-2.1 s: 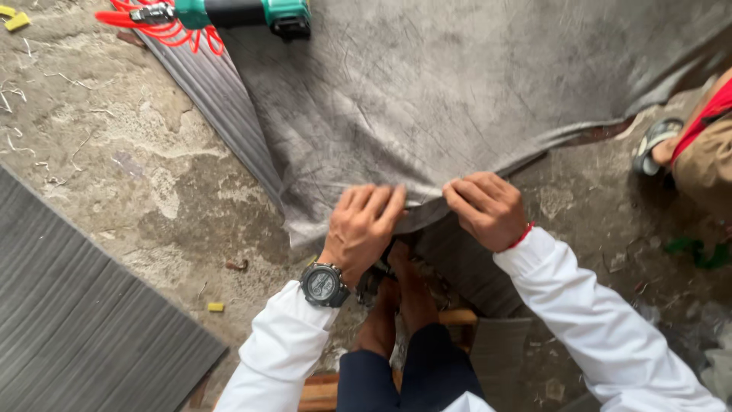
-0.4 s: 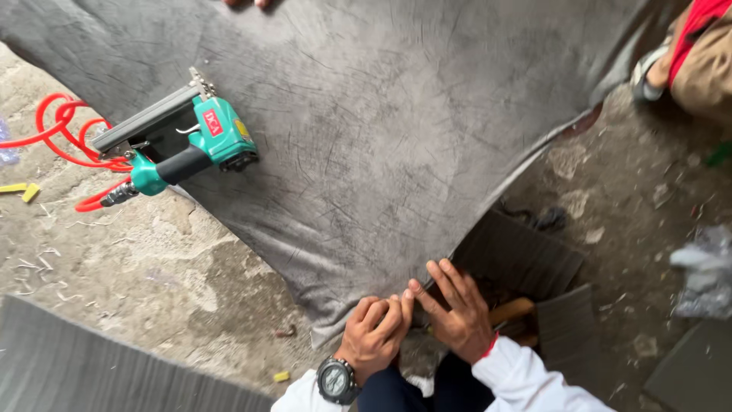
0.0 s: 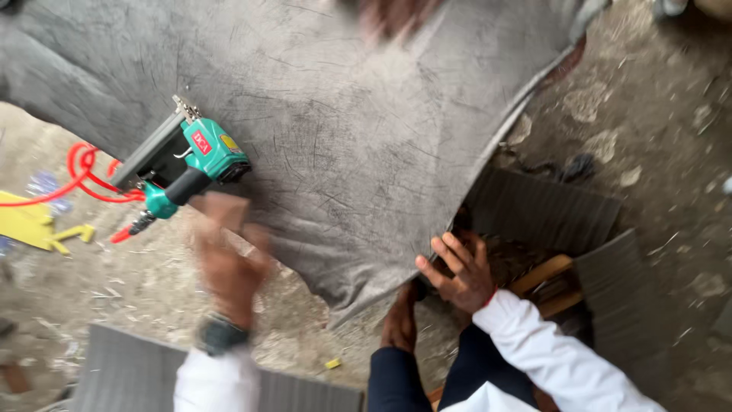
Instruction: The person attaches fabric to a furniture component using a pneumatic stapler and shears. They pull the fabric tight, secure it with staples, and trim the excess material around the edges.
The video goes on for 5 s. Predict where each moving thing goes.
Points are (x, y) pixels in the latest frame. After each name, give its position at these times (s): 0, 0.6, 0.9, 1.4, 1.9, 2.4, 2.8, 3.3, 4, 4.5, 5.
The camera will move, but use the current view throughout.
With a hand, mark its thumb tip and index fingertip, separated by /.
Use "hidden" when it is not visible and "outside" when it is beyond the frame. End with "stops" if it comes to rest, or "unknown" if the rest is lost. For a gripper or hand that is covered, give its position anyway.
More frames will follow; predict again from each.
green pneumatic stapler with red hose: (191, 162) (293, 257) (372, 269) (375, 264) (381, 245) (269, 268) (263, 229) (345, 274) (329, 263) (330, 268) (214, 268)
gray upholstery fabric sheet: (332, 103) (310, 56) (322, 58) (329, 47) (333, 41) (331, 17) (322, 35) (352, 34) (361, 27) (349, 12) (321, 30)
left hand: (269, 248)/(256, 215) (278, 274)/(296, 227) (361, 275)/(388, 252) (365, 267)/(387, 241) (372, 251)/(398, 225) (257, 289)/(274, 243) (240, 242)/(268, 216) (335, 282)/(372, 268) (320, 276)/(355, 258) (307, 287)/(333, 263) (227, 282)/(239, 244)
right hand: (432, 261)/(417, 258) (424, 265)/(409, 262) (421, 272)/(410, 266) (416, 277)/(412, 268) (406, 278)/(412, 265) (395, 311)/(400, 299) (338, 318)/(336, 323) (353, 323)/(344, 323) (350, 326)/(347, 324) (332, 317)/(335, 315) (425, 242)/(440, 233)

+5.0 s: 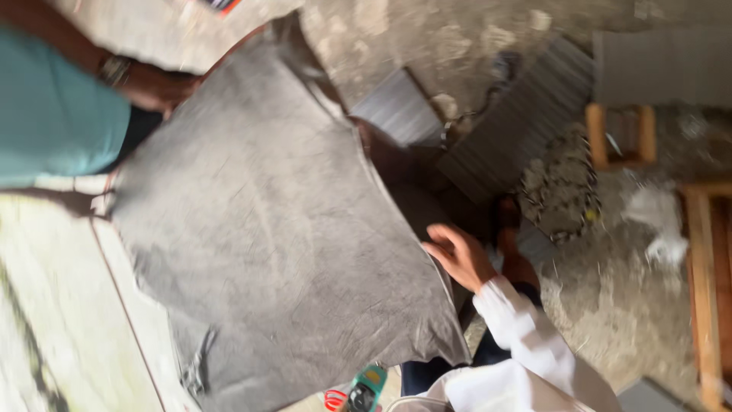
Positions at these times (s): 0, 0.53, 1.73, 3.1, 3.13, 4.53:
green pneumatic stapler with red hose: (366, 389) (372, 317) (382, 290) stops
black shears with white-wrapped handle: (198, 364) (198, 364) (204, 346) (477, 243) (475, 241) (422, 219)
gray upholstery fabric sheet: (280, 235) (272, 227) (244, 232) (314, 235) (314, 237) (273, 227)
left hand: (378, 390)/(366, 363) (400, 331)/(362, 321) (211, 372)/(197, 362) (504, 261)/(489, 246) (499, 258)/(486, 243) (450, 228)/(446, 219)
right hand: (429, 251)/(435, 234) (378, 141)/(379, 144) (466, 214)/(464, 209) (414, 201)/(420, 198) (414, 200)/(420, 198) (405, 175)/(410, 170)

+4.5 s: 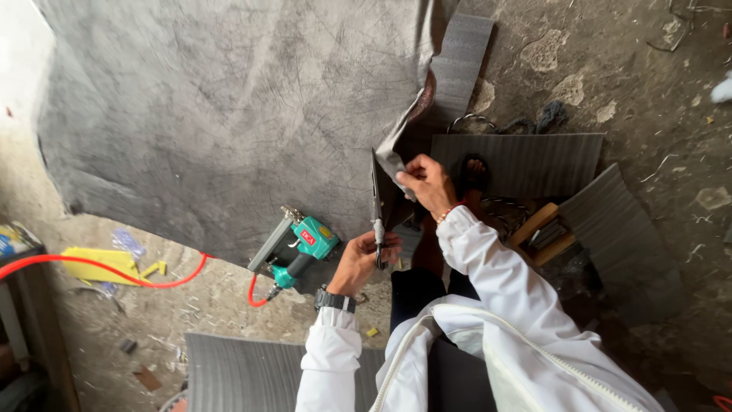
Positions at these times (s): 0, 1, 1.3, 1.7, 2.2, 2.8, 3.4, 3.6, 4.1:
black shears with white-wrapped handle: (377, 215) (387, 239) (392, 243) (462, 227) (465, 116) (436, 89) (426, 94) (427, 98) (418, 112)
gray upholstery fabric sheet: (240, 97) (230, 93) (231, 91) (267, 80) (257, 81) (241, 93) (230, 100) (223, 91) (222, 97)
left hand: (393, 251)/(395, 236) (405, 272)/(407, 259) (421, 277)/(419, 264) (504, 241)/(489, 238) (523, 100)/(507, 117) (472, 55)/(467, 84) (463, 56)/(464, 72) (465, 61)/(465, 76) (457, 87)/(457, 98)
right hand: (399, 176)/(406, 174) (399, 108)/(392, 95) (449, 194)/(443, 194) (410, 138)/(399, 156) (402, 136)/(394, 143) (404, 152)/(388, 154) (393, 158)/(382, 160) (392, 158)/(381, 159) (386, 189)/(382, 186)

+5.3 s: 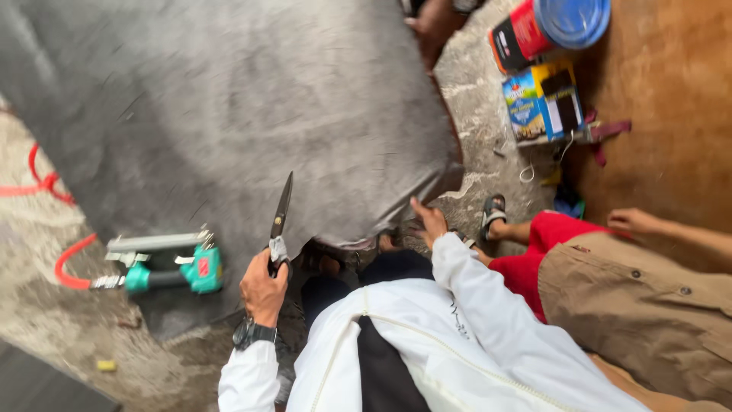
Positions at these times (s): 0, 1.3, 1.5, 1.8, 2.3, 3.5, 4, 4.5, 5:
black shears with white-wrapped handle: (279, 229) (348, 201) (348, 201) (348, 201) (344, 206) (358, 278) (374, 248) (374, 249) (358, 243)
gray upholstery fabric sheet: (246, 109) (317, 94) (309, 90) (296, 98) (313, 135) (289, 170) (288, 176) (289, 176) (288, 153)
left hand: (286, 261)/(275, 248) (397, 195)/(401, 175) (437, 222)/(430, 187) (394, 223)/(390, 205) (348, 240)/(340, 223) (370, 304)/(371, 286) (374, 285)/(376, 269) (376, 288)/(379, 268) (348, 283)/(350, 272)
right hand: (406, 206)/(407, 210) (449, 185)/(446, 179) (452, 186)/(449, 182) (451, 185)/(448, 180) (409, 217)/(404, 221) (386, 210)/(395, 212) (388, 212)/(393, 217) stops

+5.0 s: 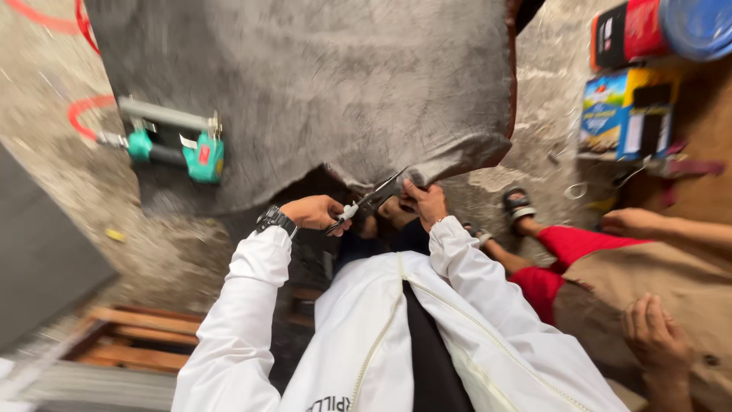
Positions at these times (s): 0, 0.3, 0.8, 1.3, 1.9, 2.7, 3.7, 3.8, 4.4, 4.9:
black shears with white-wrapped handle: (364, 199) (369, 183) (377, 173) (392, 197) (417, 207) (473, 185) (326, 171) (305, 159) (263, 166) (263, 166)
gray upholstery fabric sheet: (315, 74) (330, 12) (372, 4) outside outside (382, 7) (336, 24) (336, 24) (299, 20) (372, 63)
left hand: (340, 235)/(346, 226) (335, 200)/(345, 196) (349, 168)/(350, 168) (363, 190)/(364, 187) (399, 237)/(403, 224) (465, 220)/(464, 211) (340, 216)/(328, 213) (297, 200)/(293, 202) (342, 185)/(336, 171) (513, 145)/(509, 128)
right hand: (406, 183)/(404, 188) (399, 187)/(396, 192) (393, 187)/(388, 187) (405, 228)/(420, 226) (496, 167)/(489, 171) (484, 182)/(480, 181) (317, 169)/(314, 171) (297, 158)/(295, 157) (504, 156)/(504, 152) (540, 134)/(538, 125)

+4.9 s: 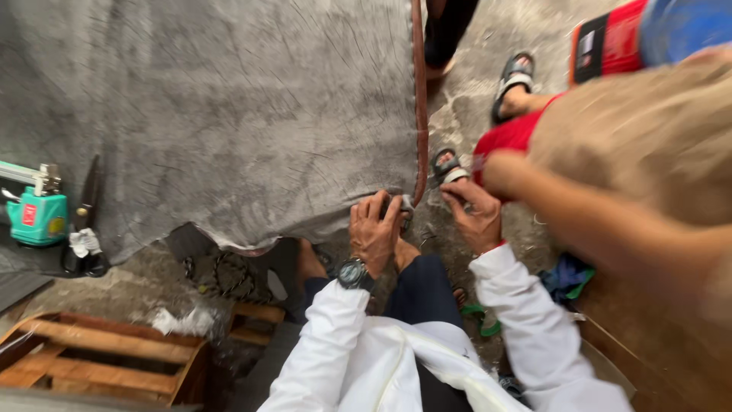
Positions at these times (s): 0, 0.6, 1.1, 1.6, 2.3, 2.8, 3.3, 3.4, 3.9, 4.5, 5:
gray upholstery fabric sheet: (212, 109) (276, 129) (283, 136) (281, 147) (282, 150) (285, 152) (277, 152) (277, 152) (268, 160) stops
left hand: (403, 214)/(397, 194) (394, 222)/(396, 210) (392, 222)/(393, 202) (383, 225)/(388, 209) (376, 228)/(376, 211) (377, 226)/(376, 222) (346, 230)/(349, 211) (335, 230)/(339, 210) (329, 229)/(330, 215) (318, 235)/(314, 222) (265, 242)/(262, 236)
right hand: (443, 199)/(440, 189) (422, 209)/(409, 197) (427, 215)/(410, 199) (424, 211)/(410, 200) (420, 210)/(405, 204) (410, 215)/(396, 201) (406, 214)/(392, 203) (401, 217)/(391, 205) (373, 222)/(365, 205) (377, 218)/(367, 215) (381, 225)/(368, 216)

